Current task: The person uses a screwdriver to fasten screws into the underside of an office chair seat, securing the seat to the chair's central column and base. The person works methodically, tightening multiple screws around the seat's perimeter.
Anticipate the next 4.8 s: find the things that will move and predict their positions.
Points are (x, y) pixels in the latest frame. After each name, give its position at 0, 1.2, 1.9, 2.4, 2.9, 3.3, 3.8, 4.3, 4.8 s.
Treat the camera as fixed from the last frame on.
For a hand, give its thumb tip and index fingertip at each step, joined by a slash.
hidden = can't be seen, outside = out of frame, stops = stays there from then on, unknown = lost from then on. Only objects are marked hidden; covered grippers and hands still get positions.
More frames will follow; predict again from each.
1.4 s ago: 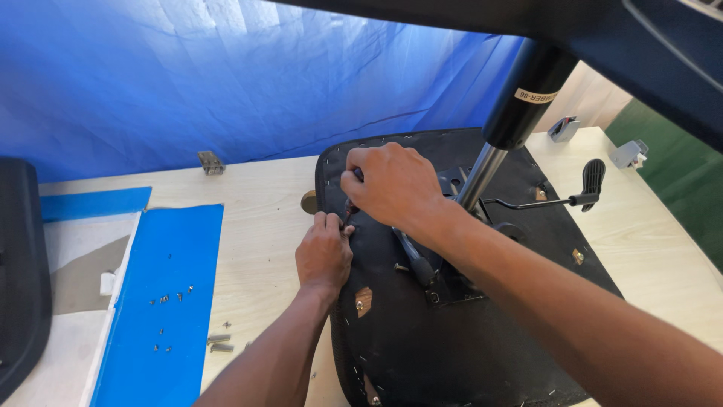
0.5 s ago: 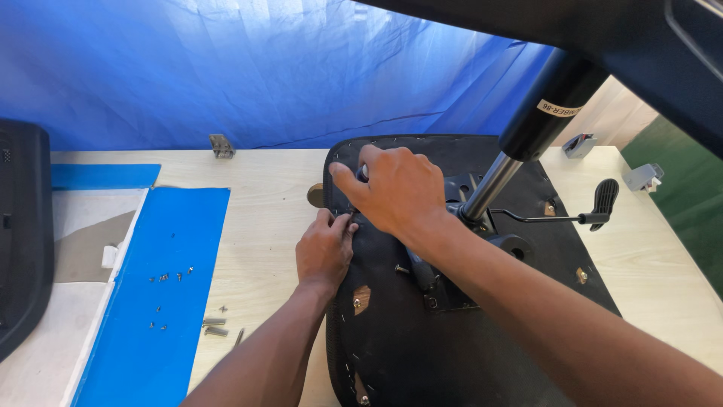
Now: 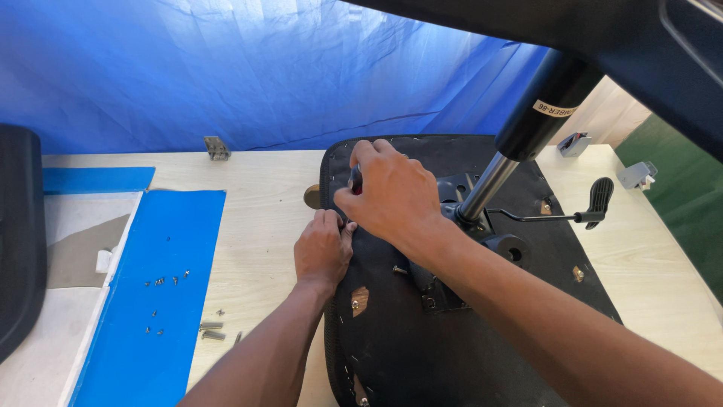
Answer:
dark-handled screwdriver with silver cap: (355, 185) (357, 201) (362, 190) (360, 200) (354, 183) (351, 184) (354, 189) stops
right hand: (347, 191)/(363, 165) (348, 175)/(375, 179) (340, 186)/(356, 160) (351, 175)/(370, 179) (335, 188)/(347, 158) (344, 190)/(349, 162) (355, 199)/(350, 185) (347, 183)/(356, 159) (358, 182)/(367, 186)

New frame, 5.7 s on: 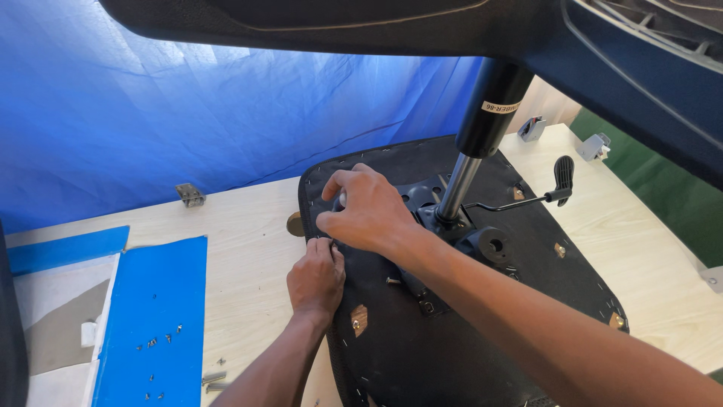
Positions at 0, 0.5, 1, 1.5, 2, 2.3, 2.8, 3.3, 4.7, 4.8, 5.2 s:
dark-handled screwdriver with silver cap: (339, 206) (326, 222) (322, 216) (317, 209) (330, 208) (323, 211) (329, 205) (330, 217) (339, 209) stops
right hand: (331, 220)/(332, 199) (324, 239)/(327, 222) (323, 231)/(349, 199) (322, 221)/(321, 192) (321, 215)/(338, 203) (306, 218)/(326, 200) (317, 203)/(330, 189) (326, 230)/(332, 222) (330, 205)/(336, 190) (327, 216)/(332, 202) (330, 213)/(340, 197)

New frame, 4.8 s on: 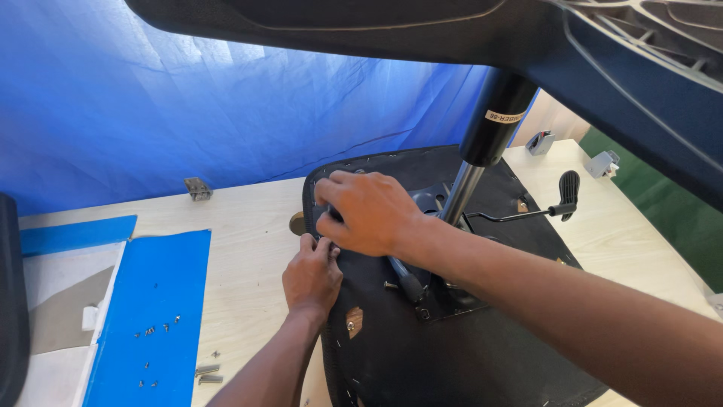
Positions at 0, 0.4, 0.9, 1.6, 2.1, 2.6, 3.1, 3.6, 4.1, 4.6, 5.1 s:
dark-handled screwdriver with silver cap: (334, 216) (333, 212) (337, 209) (326, 214) (331, 218) (331, 221) (336, 234) (321, 215) (328, 216) (335, 209) (338, 207)
right hand: (324, 216)/(329, 203) (327, 214)/(338, 199) (328, 208)/(328, 186) (316, 218)/(321, 196) (322, 228)/(329, 201) (334, 238)/(331, 225) (327, 206)/(358, 207) (295, 232)/(323, 205) (325, 224)/(317, 191) (330, 213)/(334, 205) (333, 210)/(338, 203)

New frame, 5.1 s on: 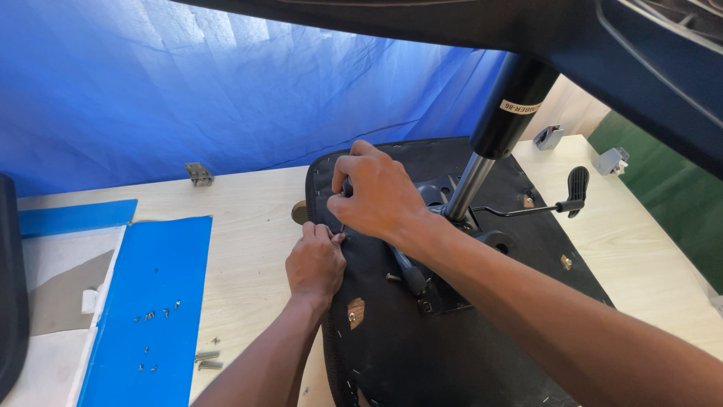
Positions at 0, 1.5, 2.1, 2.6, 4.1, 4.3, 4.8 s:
dark-handled screwdriver with silver cap: (346, 194) (371, 254) (370, 253) (370, 254) (372, 253) (372, 257) (383, 304)
short metal screw: (342, 236) hidden hidden hidden hidden hidden (401, 242)
left hand: (340, 232)/(328, 241) (341, 230)/(326, 238) (335, 238)/(332, 238) (341, 234)/(330, 237) (337, 233)/(329, 245) (347, 232)/(342, 231) (401, 241)/(403, 233)
right hand: (340, 197)/(345, 191) (364, 267)/(368, 253) (365, 290)/(369, 280) (365, 292)/(369, 284) (365, 290)/(369, 281) (366, 300)/(367, 281) (373, 314)/(384, 281)

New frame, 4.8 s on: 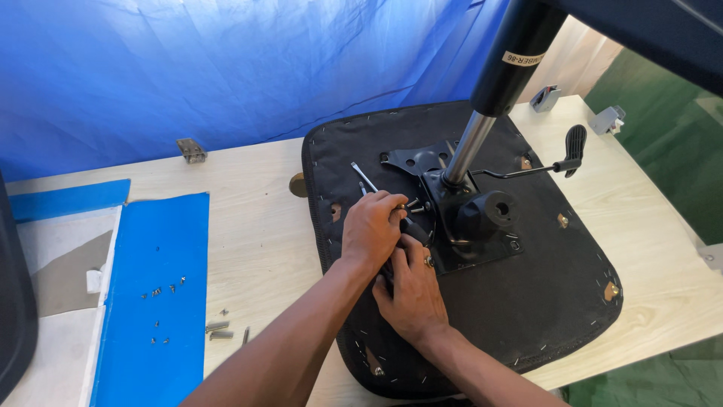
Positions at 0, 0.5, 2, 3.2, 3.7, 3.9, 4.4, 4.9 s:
dark-handled screwdriver with silver cap: (387, 269) (391, 268) (395, 259) (384, 252) (383, 245) (381, 238) stops
left hand: (403, 207)/(405, 200) (384, 213)/(394, 189) (366, 279)/(361, 273) (367, 278)/(362, 273) (369, 284)/(352, 266) (371, 283)/(347, 261) (368, 281)/(357, 272) (398, 261)/(381, 266)
right hand: (379, 279)/(388, 247) (381, 277)/(390, 244) (388, 253)/(393, 225) (380, 255)/(366, 234) (373, 228)/(388, 220) (372, 239)/(380, 231) (372, 240)/(380, 229) (368, 245)/(378, 235)

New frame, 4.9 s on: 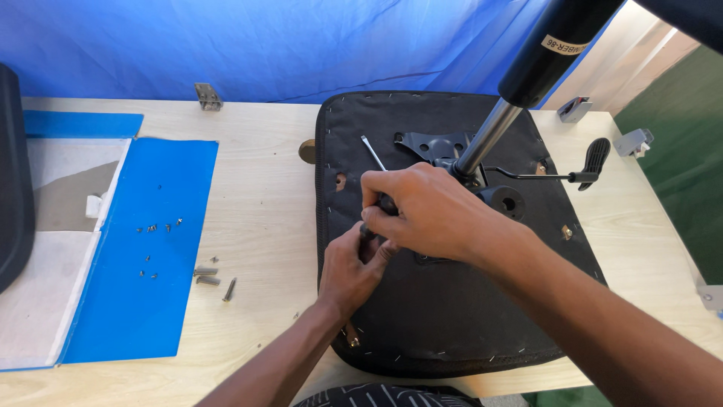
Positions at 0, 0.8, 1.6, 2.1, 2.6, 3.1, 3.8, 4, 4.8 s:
dark-handled screwdriver with silver cap: (378, 215) (378, 209) (375, 213) (384, 212) (380, 210) (374, 201) (382, 216) (376, 215) (381, 223)
left hand: (395, 244)/(377, 247) (399, 221)/(395, 211) (401, 217)/(393, 218) (407, 219)/(401, 232) (398, 213)/(393, 221) (366, 248)/(370, 212) (351, 222)/(318, 210) stops
right hand: (369, 218)/(381, 211) (363, 223)/(374, 211) (360, 224)/(369, 218) (346, 215)/(397, 209) (353, 225)/(373, 206) (355, 218)/(372, 198) (389, 222)/(376, 216) (349, 205)/(377, 209) (364, 222)/(389, 220)

